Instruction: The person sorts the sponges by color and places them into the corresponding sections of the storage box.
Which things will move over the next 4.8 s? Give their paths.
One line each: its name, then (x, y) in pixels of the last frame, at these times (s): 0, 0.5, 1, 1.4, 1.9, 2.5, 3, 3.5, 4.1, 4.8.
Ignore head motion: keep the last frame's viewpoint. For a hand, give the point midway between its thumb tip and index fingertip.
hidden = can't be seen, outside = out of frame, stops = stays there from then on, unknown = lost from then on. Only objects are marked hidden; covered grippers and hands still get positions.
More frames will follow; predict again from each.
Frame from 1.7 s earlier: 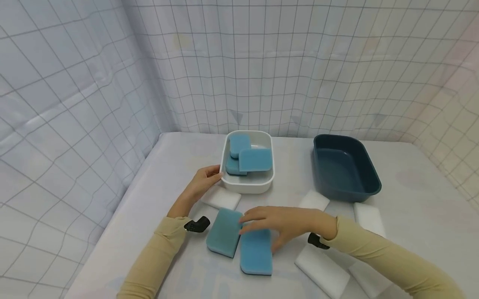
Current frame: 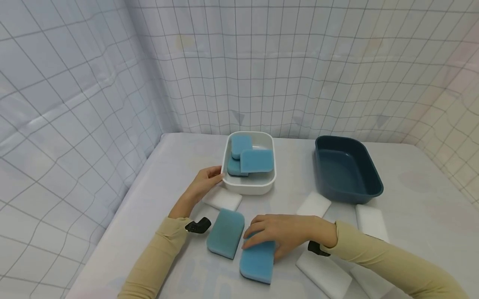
light blue sponge: (257, 257) (258, 255) (258, 247) (256, 235) (254, 221) (254, 201) (253, 189) (253, 179) (252, 172) (250, 171)
right hand: (248, 256) (247, 253) (247, 244) (246, 234) (246, 219) (248, 200) (247, 190) (246, 180) (243, 174) (242, 170)

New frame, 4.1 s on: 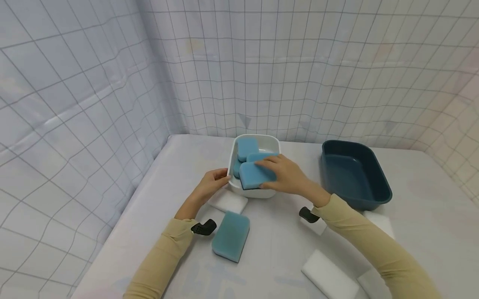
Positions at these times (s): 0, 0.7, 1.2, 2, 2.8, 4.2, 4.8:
right hand: (250, 176) (248, 172) (251, 172) (247, 176) (244, 185) (235, 216) (229, 227)

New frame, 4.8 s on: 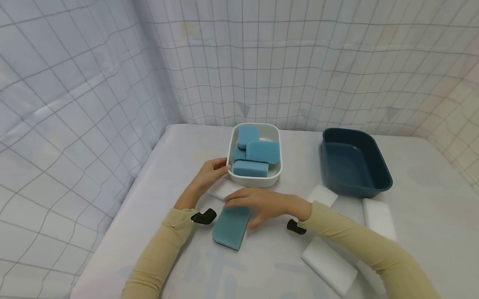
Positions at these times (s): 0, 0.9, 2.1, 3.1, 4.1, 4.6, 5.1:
teal sponge: (231, 226) (232, 228) (238, 228) (237, 212) (253, 161) (258, 151) (262, 140)
right hand: (228, 218) (223, 225) (232, 226) (233, 210) (247, 163) (253, 153) (256, 143)

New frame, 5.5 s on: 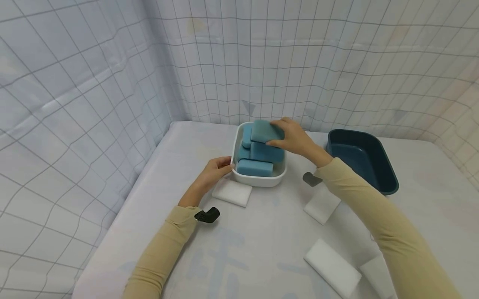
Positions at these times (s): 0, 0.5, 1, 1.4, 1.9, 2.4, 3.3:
right hand: (261, 134) (261, 129) (261, 128) (260, 129) (258, 128) (264, 132) (314, 135)

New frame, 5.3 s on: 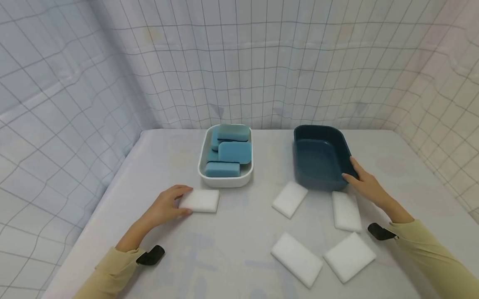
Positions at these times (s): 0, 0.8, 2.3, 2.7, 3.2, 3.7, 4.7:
white sponge: (200, 200) (222, 202) (285, 181) (296, 177) (313, 172) (319, 171) (320, 170)
left hand: (184, 200) (206, 200) (267, 180) (278, 176) (294, 170) (299, 166) (294, 170)

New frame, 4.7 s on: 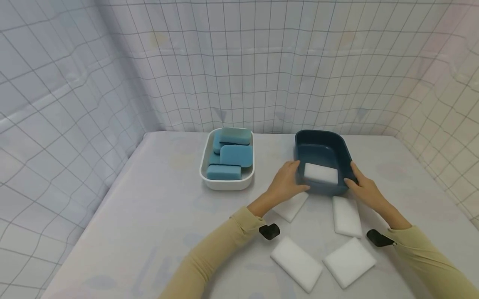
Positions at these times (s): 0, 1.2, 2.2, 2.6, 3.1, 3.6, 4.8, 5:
white sponge: (291, 206) (291, 206) (293, 202) (293, 203) (291, 201) (289, 193) (302, 173) (305, 172)
left hand: (296, 173) (284, 196) (281, 211) (280, 212) (277, 210) (275, 200) (288, 181) (290, 180)

